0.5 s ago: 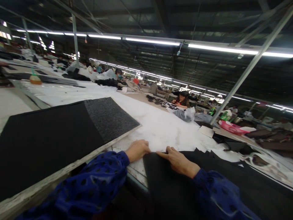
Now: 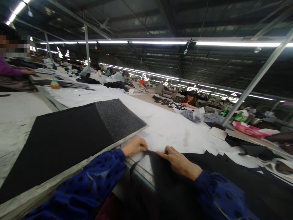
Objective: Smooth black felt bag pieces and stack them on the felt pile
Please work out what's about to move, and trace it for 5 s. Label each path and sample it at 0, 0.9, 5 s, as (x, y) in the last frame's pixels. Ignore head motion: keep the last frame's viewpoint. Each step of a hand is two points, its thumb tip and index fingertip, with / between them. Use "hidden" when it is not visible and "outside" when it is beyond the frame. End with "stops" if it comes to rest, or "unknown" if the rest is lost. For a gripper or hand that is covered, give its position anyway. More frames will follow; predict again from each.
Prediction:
black fabric panel: (179, 189) (175, 184) hidden
right hand: (172, 160)/(156, 152) (164, 158)/(148, 152) (79, 136)/(76, 129)

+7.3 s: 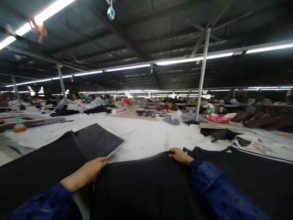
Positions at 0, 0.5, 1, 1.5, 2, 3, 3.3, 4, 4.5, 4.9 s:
black fabric panel: (144, 189) (165, 193) (173, 201) (172, 200) (172, 201) (167, 202) (159, 202) (152, 202) (148, 201) (141, 203)
left hand: (101, 169)/(110, 165) (164, 155)/(160, 153) (166, 154)/(168, 153) (166, 153)/(168, 154) (164, 155)/(168, 157) (157, 156)/(161, 157) (147, 158)/(151, 160) (144, 160)/(147, 162) (135, 163)/(137, 166) (122, 164)/(126, 167)
right hand: (170, 155)/(169, 156) (170, 155)/(171, 156) (174, 150)/(172, 151) (172, 151)/(171, 153) (171, 153)/(171, 154) (173, 153)/(168, 155) (173, 154)/(166, 155) (166, 159)/(156, 159) (162, 159)/(149, 160) (157, 161)/(143, 162)

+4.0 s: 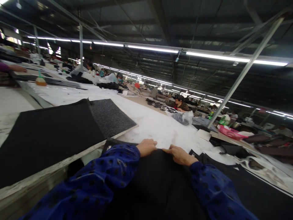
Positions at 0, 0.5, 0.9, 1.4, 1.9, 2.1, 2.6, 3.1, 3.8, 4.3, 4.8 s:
black fabric panel: (153, 186) (151, 185) (145, 185) (140, 184) (141, 184) (149, 181) (154, 181) (158, 182) (169, 178) (174, 186) (164, 184)
left hand: (153, 149)/(155, 152) (145, 148)/(146, 151) (133, 146)/(135, 149) (126, 145)/(127, 148) (125, 145)/(128, 147) (125, 144)/(128, 146) (123, 143)/(130, 144) (125, 142)/(132, 144) (132, 139)/(138, 141) (145, 149)/(149, 152) (133, 146)/(136, 148)
right hand: (175, 155)/(164, 151) (172, 154)/(157, 150) (166, 154)/(152, 150) (158, 152)/(144, 150) (147, 150)/(136, 145) (172, 146)/(170, 145) (185, 163)/(179, 150) (195, 158)/(188, 151) (204, 153)/(197, 144) (174, 153)/(166, 151) (160, 155)/(150, 151)

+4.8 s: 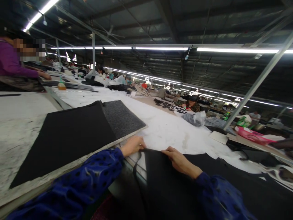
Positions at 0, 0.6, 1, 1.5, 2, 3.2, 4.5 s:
black fabric panel: (176, 188) (171, 186) (171, 184) (169, 186) (168, 185) (188, 187) (232, 192)
left hand: (143, 147)/(147, 148) (142, 147)/(145, 150) (139, 146)/(141, 145) (137, 146)/(140, 148) (137, 146)/(139, 147) (142, 146)/(140, 150) (226, 141)/(227, 140)
right hand: (172, 158)/(160, 153) (160, 156)/(145, 150) (160, 155)/(148, 147) (158, 155)/(143, 149) (157, 154)/(142, 148) (225, 169)/(224, 169) (255, 166)/(247, 164)

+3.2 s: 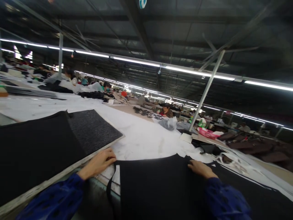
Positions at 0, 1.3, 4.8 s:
black fabric panel: (163, 189) (190, 182) hidden
left hand: (117, 158)/(115, 163) (184, 142)/(185, 140) (70, 152)/(72, 155)
right hand: (190, 165)/(189, 164) (201, 157)/(198, 157) unknown

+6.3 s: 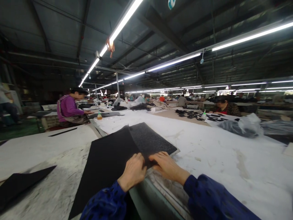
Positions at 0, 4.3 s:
black fabric panel: (108, 162) (152, 170)
right hand: (155, 167)/(149, 161) (196, 135)/(185, 135)

